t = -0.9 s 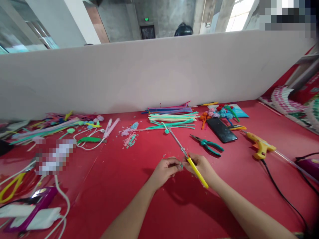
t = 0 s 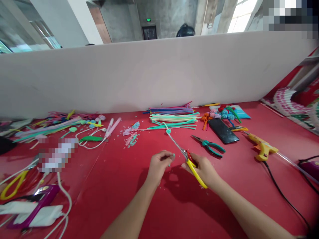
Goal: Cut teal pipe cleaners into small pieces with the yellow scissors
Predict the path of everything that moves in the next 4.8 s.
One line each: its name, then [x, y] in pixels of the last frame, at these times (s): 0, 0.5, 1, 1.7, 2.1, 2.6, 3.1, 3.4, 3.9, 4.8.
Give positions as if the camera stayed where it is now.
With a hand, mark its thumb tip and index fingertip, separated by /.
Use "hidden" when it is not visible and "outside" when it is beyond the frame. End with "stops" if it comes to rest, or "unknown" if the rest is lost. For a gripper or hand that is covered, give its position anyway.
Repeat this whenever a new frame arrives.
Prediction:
yellow-handled scissors: [187, 157] [182, 161] [183, 161] [183, 162] [186, 159] [187, 157] [189, 157] [189, 158] [196, 149] [193, 149]
small teal pipe cleaner piece: [173, 155] [162, 148] [161, 148] [162, 148] [163, 147] [179, 159] [182, 166] [184, 165] hidden hidden
left hand: [174, 158]/[173, 159] [163, 151]/[162, 151] [162, 151]/[162, 151] [162, 151]/[162, 150] [163, 151]/[164, 150] [176, 160]/[177, 161] [180, 165]/[181, 168] [182, 164]/[185, 170] [161, 151]/[159, 158] [164, 164]/[166, 165]
right hand: [185, 167]/[191, 166] [183, 170]/[190, 168] [183, 169]/[191, 168] [183, 169]/[191, 170] [185, 165]/[191, 166] [184, 164]/[187, 165] [187, 166]/[187, 168] [186, 166]/[187, 168] [199, 155]/[202, 158] [198, 157]/[199, 156]

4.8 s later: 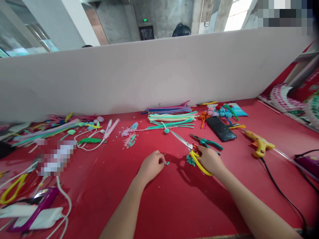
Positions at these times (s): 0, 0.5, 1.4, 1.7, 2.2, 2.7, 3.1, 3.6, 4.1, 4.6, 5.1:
yellow-handled scissors: [191, 147] [183, 161] [183, 164] [184, 163] [185, 159] [182, 159] [181, 160] [180, 160] [181, 159] [182, 158] [188, 153]
small teal pipe cleaner piece: [165, 162] [179, 166] [179, 168] [180, 168] [179, 164] [160, 147] [159, 148] [159, 147] [159, 147] [163, 148] [181, 162]
left hand: [163, 163]/[164, 165] [181, 169]/[179, 163] [180, 169]/[179, 163] [181, 170]/[181, 169] [179, 167]/[179, 168] [161, 151]/[162, 149] [161, 151]/[162, 150] [160, 151]/[161, 149] [161, 151]/[161, 149] [164, 152]/[165, 151] [180, 164]/[183, 166]
right hand: [196, 155]/[197, 155] [182, 168]/[183, 168] [182, 170]/[184, 170] [185, 171]/[184, 170] [184, 166]/[187, 166] [182, 165]/[188, 163] [181, 167]/[188, 165] [181, 167]/[189, 165] [182, 166]/[189, 165] [182, 164]/[188, 165] [183, 162]/[184, 163]

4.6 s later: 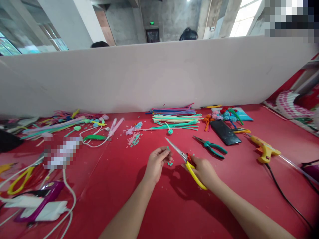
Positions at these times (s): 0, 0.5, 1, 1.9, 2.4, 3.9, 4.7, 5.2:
yellow-handled scissors: [186, 159] [193, 154] [189, 156] [185, 160] [185, 160] [195, 158] [185, 160] [185, 161]
small teal pipe cleaner piece: [168, 148] [185, 163] [179, 157] [164, 148] [164, 148] [186, 165] [165, 147] [164, 148]
left hand: [169, 152]/[170, 151] [185, 165]/[187, 167] [179, 159]/[180, 161] [166, 150]/[168, 151] [166, 151]/[168, 150] [185, 166]/[186, 170] [166, 151]/[167, 151] [165, 151]/[166, 151]

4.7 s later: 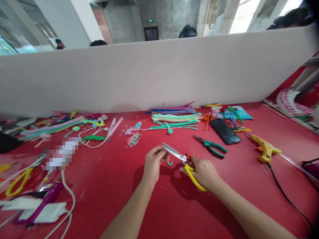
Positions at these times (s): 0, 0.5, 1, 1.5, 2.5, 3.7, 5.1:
yellow-handled scissors: [184, 160] [185, 161] [184, 161] [186, 159] [191, 160] [183, 161] [194, 154]
small teal pipe cleaner piece: [164, 147] [163, 148] [163, 148] [165, 147] [183, 164] [163, 148] [186, 163]
left hand: [166, 151]/[167, 151] [165, 151]/[166, 151] [165, 151]/[166, 150] [166, 151]/[167, 150] [185, 168]/[185, 168] [165, 152]/[165, 151] [181, 165]/[182, 166]
right hand: [185, 167]/[192, 166] [185, 168]/[192, 167] [185, 168]/[193, 168] [186, 166]/[194, 167] [187, 164]/[189, 166] [185, 167]/[191, 166] [191, 161]/[193, 163]

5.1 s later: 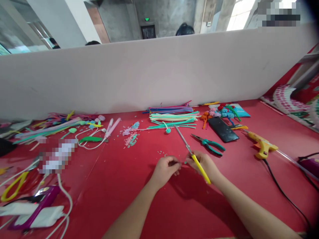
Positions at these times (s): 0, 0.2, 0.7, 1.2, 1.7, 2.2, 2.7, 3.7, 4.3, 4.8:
yellow-handled scissors: [192, 153] [198, 146] [194, 148] [193, 152] [187, 158] [184, 158] [181, 160] [182, 160] [190, 154] [187, 156]
small teal pipe cleaner piece: hidden [167, 162] [167, 162] [171, 159] [182, 163] [167, 151] [161, 148] [160, 147] [177, 156] [181, 163]
left hand: [179, 165]/[180, 166] [167, 153]/[168, 157] [163, 161]/[168, 161] [171, 160]/[171, 161] [182, 166]/[182, 166] [168, 154]/[167, 153] [163, 152]/[162, 150] [163, 151]/[162, 150] [176, 158]/[177, 159] [182, 166]/[183, 166]
right hand: [189, 160]/[191, 162] [196, 154]/[198, 157] [199, 155]/[201, 157] [193, 158]/[196, 160] [186, 166]/[189, 167] [185, 166]/[190, 163] [183, 168]/[190, 166] [183, 167]/[191, 165] [184, 162]/[185, 164] [185, 164]/[187, 166]

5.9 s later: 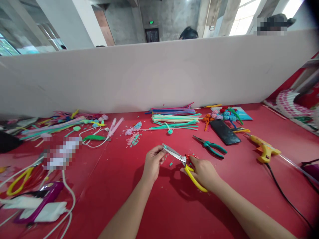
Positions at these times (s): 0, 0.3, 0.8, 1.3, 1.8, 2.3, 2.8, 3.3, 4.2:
yellow-handled scissors: [184, 161] [184, 162] [185, 162] [188, 156] [191, 155] [187, 158] [183, 161] [183, 161] [185, 157]
small teal pipe cleaner piece: [164, 147] [164, 147] [164, 147] [174, 153] [184, 163] [172, 153] [163, 148] [163, 148] [171, 150]
left hand: [166, 150]/[166, 153] [166, 150]/[166, 152] [165, 151]/[166, 151] [173, 156]/[174, 155] [183, 165]/[184, 166] [173, 155]/[172, 155] [166, 152]/[166, 153] [166, 151]/[166, 152] [171, 153]/[172, 153]

